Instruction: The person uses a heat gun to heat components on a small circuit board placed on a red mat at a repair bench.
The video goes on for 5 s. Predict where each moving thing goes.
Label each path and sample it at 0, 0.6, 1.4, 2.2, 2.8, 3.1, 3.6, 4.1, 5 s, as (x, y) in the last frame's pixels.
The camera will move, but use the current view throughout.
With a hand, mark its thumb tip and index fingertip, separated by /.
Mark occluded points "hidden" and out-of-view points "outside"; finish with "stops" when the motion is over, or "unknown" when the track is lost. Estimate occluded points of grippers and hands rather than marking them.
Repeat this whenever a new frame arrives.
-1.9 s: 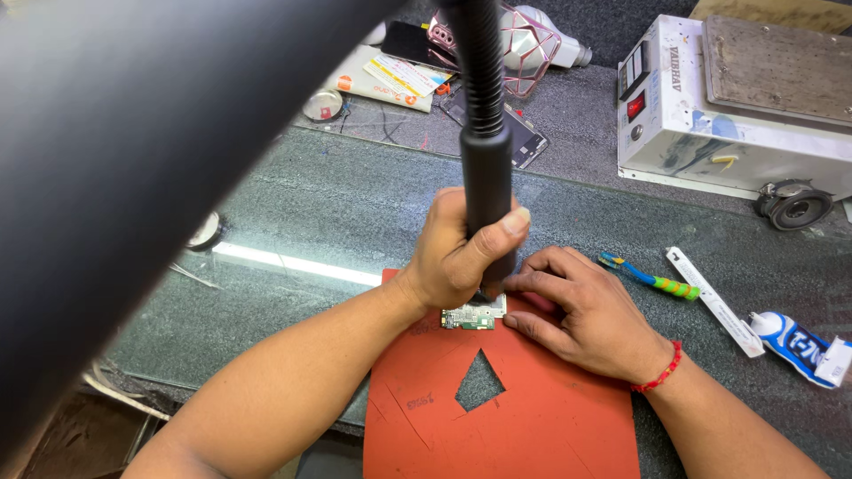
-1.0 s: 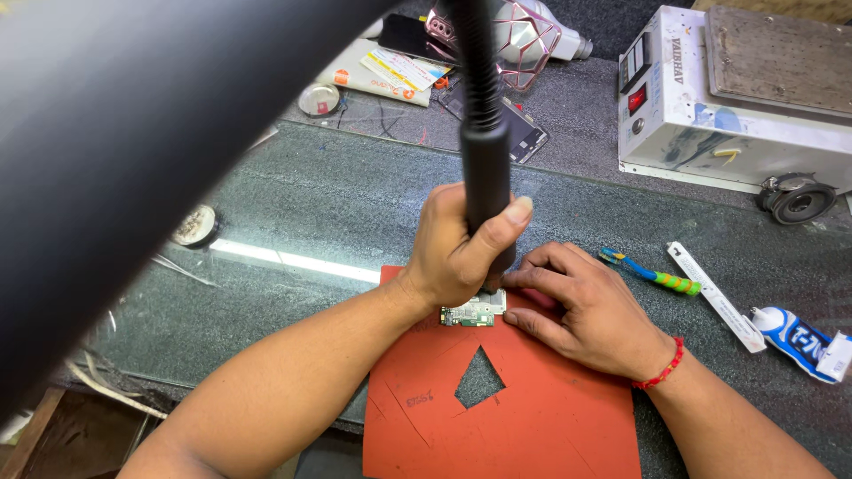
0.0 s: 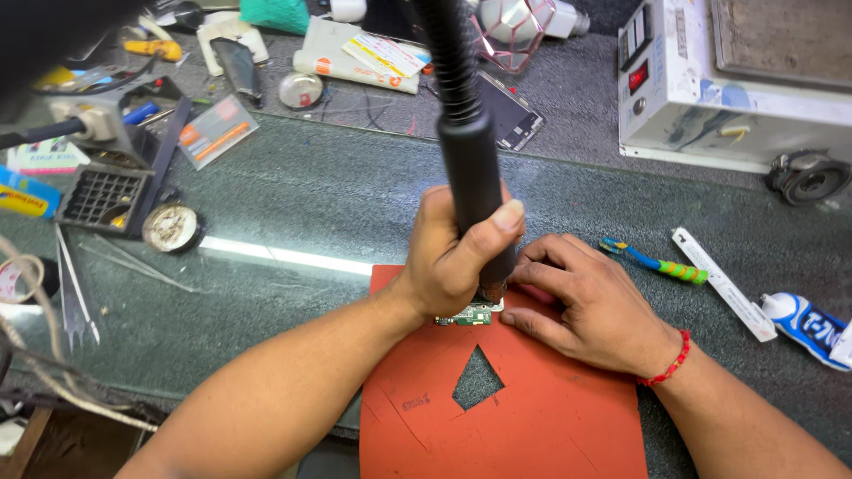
black heat gun with hose: (477, 193) (461, 194) (458, 205) (471, 218) (469, 212) (474, 220) (467, 210) (460, 208) (483, 233)
small green circuit board: (469, 313) (469, 313) (469, 313) (469, 313) (469, 313) (469, 313) (469, 313) (481, 312) (501, 321)
left hand: (511, 209)/(499, 243) (495, 216)/(490, 240) (491, 230)/(501, 251) (505, 247)/(510, 261) (498, 239)/(505, 254) (506, 247)/(508, 260) (501, 242)/(505, 253) (498, 240)/(505, 253) (520, 272)/(518, 283)
right hand: (508, 319)/(510, 281) (501, 325)/(504, 290) (501, 326)/(505, 289) (504, 328)/(509, 292) (505, 328)/(506, 292) (503, 328)/(508, 292) (504, 329)/(508, 292) (505, 334)/(510, 298) (517, 345)/(520, 301)

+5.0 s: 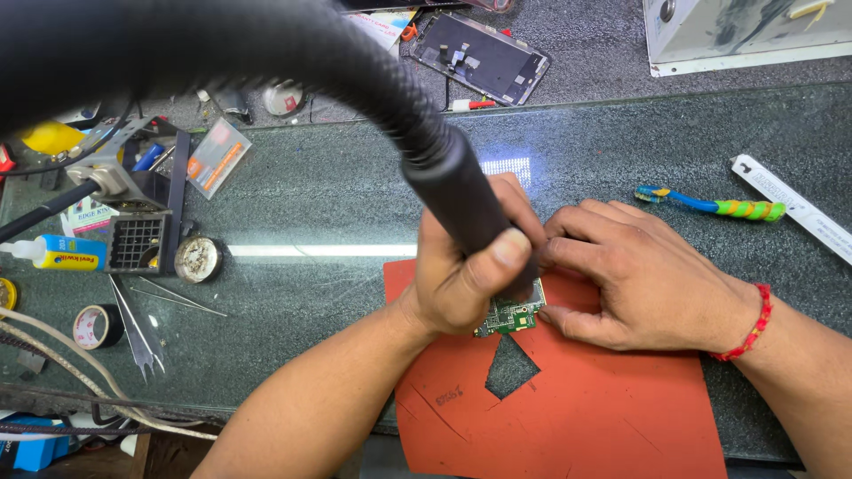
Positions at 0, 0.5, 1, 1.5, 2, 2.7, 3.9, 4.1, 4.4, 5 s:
black heat gun with hose: (470, 213) (478, 226) (467, 201) (459, 203) (460, 207) (471, 225) (480, 231) (483, 231) (446, 209) (447, 188)
small green circuit board: (510, 310) (506, 315) (506, 315) (506, 315) (506, 315) (506, 315) (506, 315) (506, 315) (506, 315) (489, 324)
left hand: (518, 253)/(527, 259) (517, 256)/(530, 255) (503, 228)/(520, 235) (504, 230)/(514, 239) (512, 240)/(523, 242) (513, 256)/(525, 258) (526, 267)/(528, 260) (527, 268)/(532, 269) (485, 232)/(504, 250) (486, 214)/(508, 235)
right hand: (551, 317)/(546, 267) (549, 316)/(542, 264) (549, 317)/(548, 271) (545, 319)/(544, 276) (544, 319)/(544, 274) (543, 321)/(543, 273) (550, 323)/(540, 257) (551, 322)/(532, 244) (567, 376)/(550, 285) (538, 335)/(538, 291)

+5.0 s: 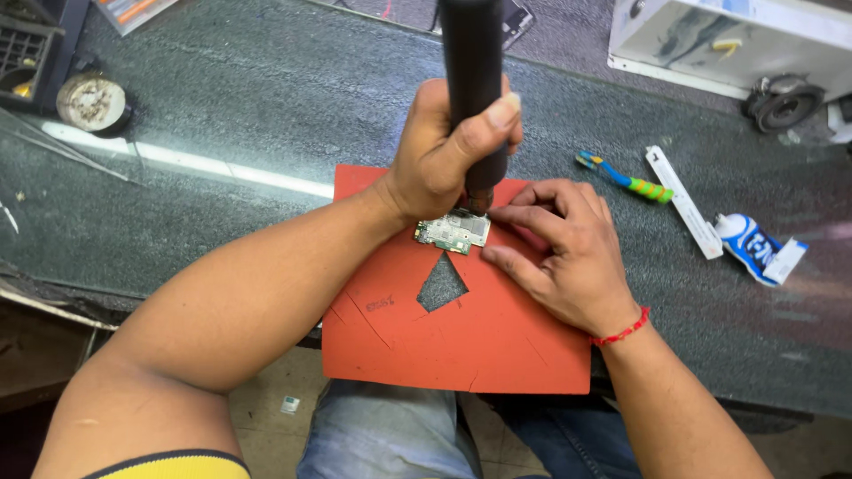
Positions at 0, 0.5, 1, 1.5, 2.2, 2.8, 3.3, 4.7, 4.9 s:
black heat gun with hose: (475, 77) (479, 94) (487, 105) (464, 117) (464, 146) (463, 158) (448, 207) (492, 317) (509, 269)
small green circuit board: (454, 230) (463, 232) (475, 229) (481, 224) (466, 251) (470, 245) (478, 245) (484, 247) (484, 247)
left hand: (510, 107)/(506, 144) (509, 122)/(497, 164) (516, 122)/(503, 163) (491, 124)/(490, 165) (509, 175)/(510, 187) (512, 184)/(502, 190) (509, 227)/(500, 221) (552, 344)/(537, 309) (547, 284)/(544, 276)
right hand: (487, 253)/(498, 215) (491, 248)/(503, 213) (499, 241)/(508, 206) (500, 239)/(508, 204) (508, 261)/(507, 217) (520, 258)/(520, 214) (516, 255)/(519, 215) (554, 292)/(556, 255) (553, 299)/(552, 256)

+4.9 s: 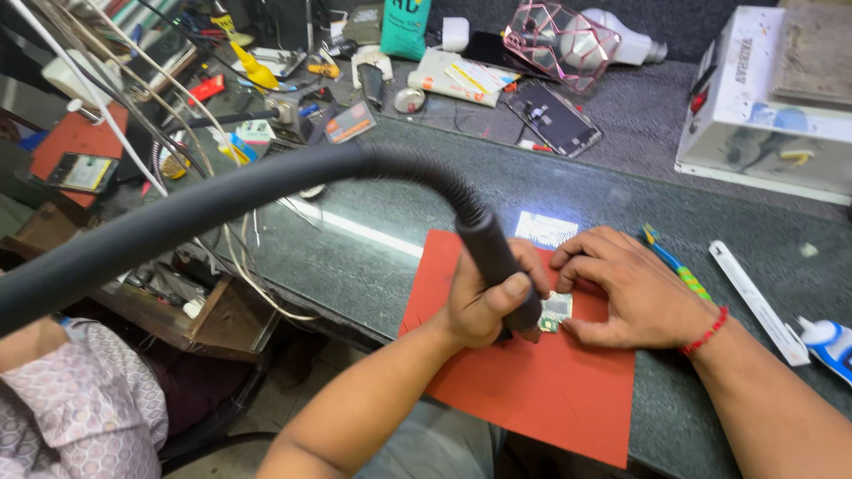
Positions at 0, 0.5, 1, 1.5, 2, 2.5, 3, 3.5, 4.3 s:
black heat gun with hose: (501, 270) (506, 180) (513, 192) (511, 205) (515, 199) (509, 198) (512, 197) (505, 184) (506, 184)
left hand: (520, 277)/(535, 285) (530, 178)/(541, 188) (536, 214)/(537, 216) (540, 228)/(539, 226) (540, 211)/(540, 220) (536, 214)/(539, 221) (541, 210)/(542, 218) (536, 202)/(541, 213) (534, 207)/(537, 218)
right hand: (571, 327)/(571, 290) (563, 296)/(562, 263) (550, 287)/(546, 247) (549, 289)/(547, 251) (548, 287)/(546, 249) (551, 290)/(550, 256) stops

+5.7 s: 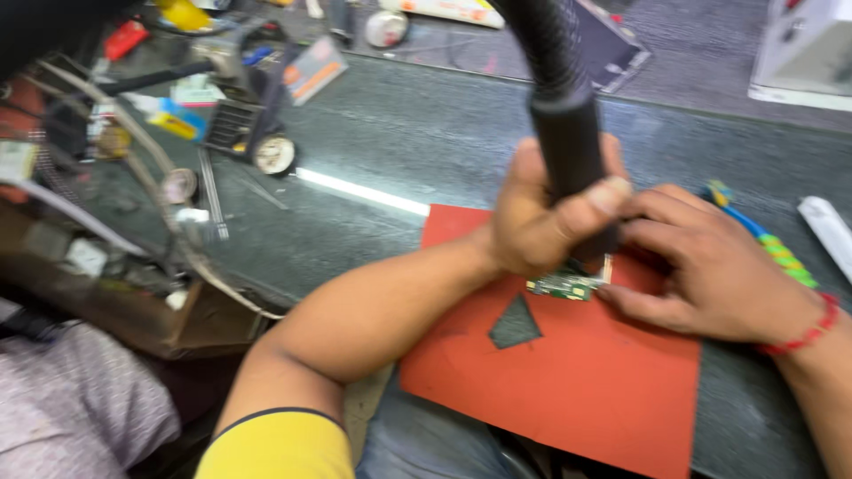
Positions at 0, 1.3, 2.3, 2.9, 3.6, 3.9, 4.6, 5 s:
black heat gun with hose: (576, 173) (583, 189) (544, 159) (561, 185) (543, 167) (546, 178) (521, 192) (552, 207)
left hand: (614, 187)/(608, 206) (620, 211)/(611, 222) (596, 199)/(602, 209) (608, 211)/(607, 214) (599, 212)/(601, 218) (597, 222)/(603, 218) (601, 236)/(604, 227) (605, 240)/(604, 235)
right hand: (612, 297)/(619, 248) (611, 308)/(609, 256) (604, 302)/(610, 259) stops

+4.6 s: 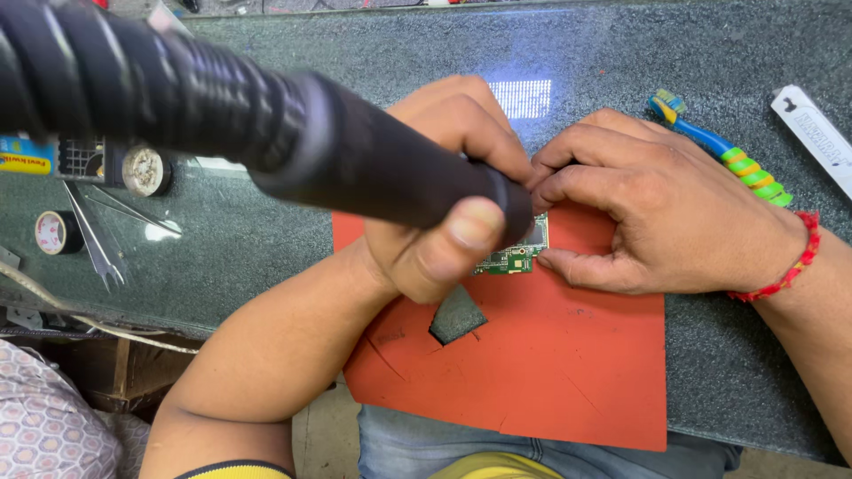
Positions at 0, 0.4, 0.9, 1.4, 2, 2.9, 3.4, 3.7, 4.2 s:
black heat gun with hose: (397, 176) (445, 186) (438, 200) (407, 203) (422, 206) (386, 204) (363, 227) (364, 197) (371, 191)
left hand: (510, 222)/(523, 190) (516, 228)/(525, 199) (519, 235)/(525, 196) (508, 238)/(515, 193) (504, 240)/(506, 200) (490, 241)/(496, 200) (463, 226)/(481, 195) (484, 241)/(499, 209) (490, 236)/(505, 208)
right hand: (555, 263)/(548, 209) (554, 265)/(550, 211) (554, 264)/(549, 210) (553, 266)/(544, 210) (550, 255)/(538, 206) (546, 259)/(541, 216) (548, 265)/(540, 212) (545, 264)/(536, 206) (542, 267)/(528, 210)

